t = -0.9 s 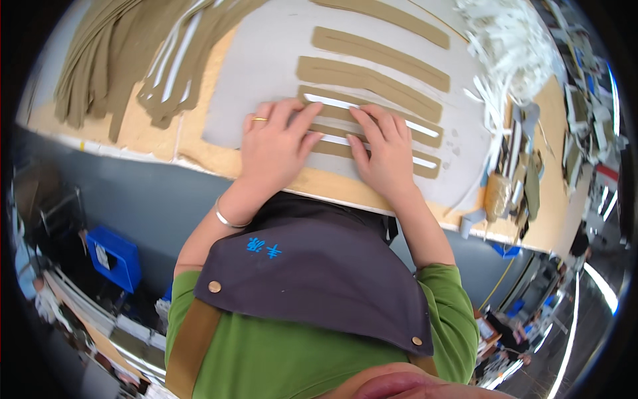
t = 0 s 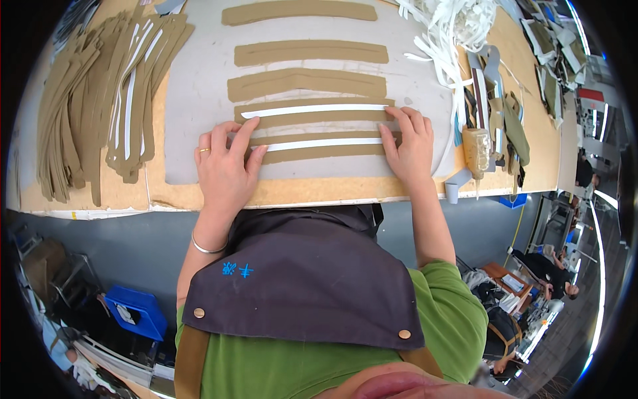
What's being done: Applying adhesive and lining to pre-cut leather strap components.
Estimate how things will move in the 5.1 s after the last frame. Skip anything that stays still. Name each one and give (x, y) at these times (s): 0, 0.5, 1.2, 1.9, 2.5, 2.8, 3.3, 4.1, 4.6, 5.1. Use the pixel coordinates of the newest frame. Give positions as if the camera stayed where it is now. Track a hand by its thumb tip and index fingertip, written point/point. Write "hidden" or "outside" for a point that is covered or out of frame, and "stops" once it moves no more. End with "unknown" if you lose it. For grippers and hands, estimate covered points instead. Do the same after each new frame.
white lining strip: (457, 103) (455, 105) (373, 74) (347, 120) (310, 76) (311, 76) (304, 74) (305, 77) stops
left hand: (259, 148)/(255, 120) (248, 134)/(242, 110) (237, 114)/(235, 98) (329, 129)/(329, 105) (268, 80)/(263, 80) (265, 80)/(258, 81) (261, 77)/(262, 80) (256, 90)/(252, 87) stops
right hand: (385, 128)/(391, 110) (455, 146)/(459, 133) (393, 107)/(378, 99) (338, 123)/(339, 117) (353, 79)/(355, 78) (357, 79)/(360, 77) (383, 80)/(381, 82) (356, 84)/(359, 82) (355, 84)/(359, 81) (368, 86)/(371, 83)

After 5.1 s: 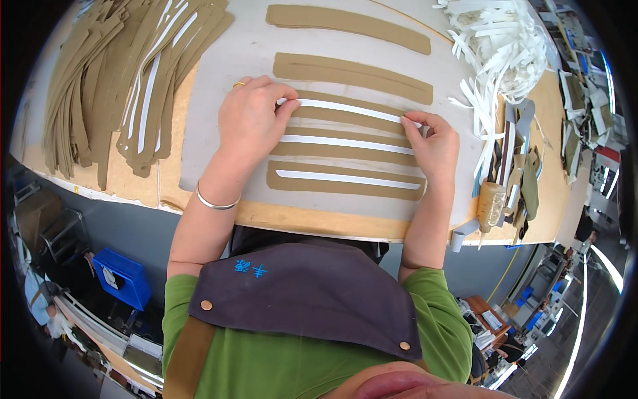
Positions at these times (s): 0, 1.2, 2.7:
left hand: (291, 103)/(288, 101) (294, 98)/(292, 97) (298, 144)/(292, 112)
right hand: (406, 122)/(409, 119) (356, 120)/(348, 111) (315, 116)/(307, 96)

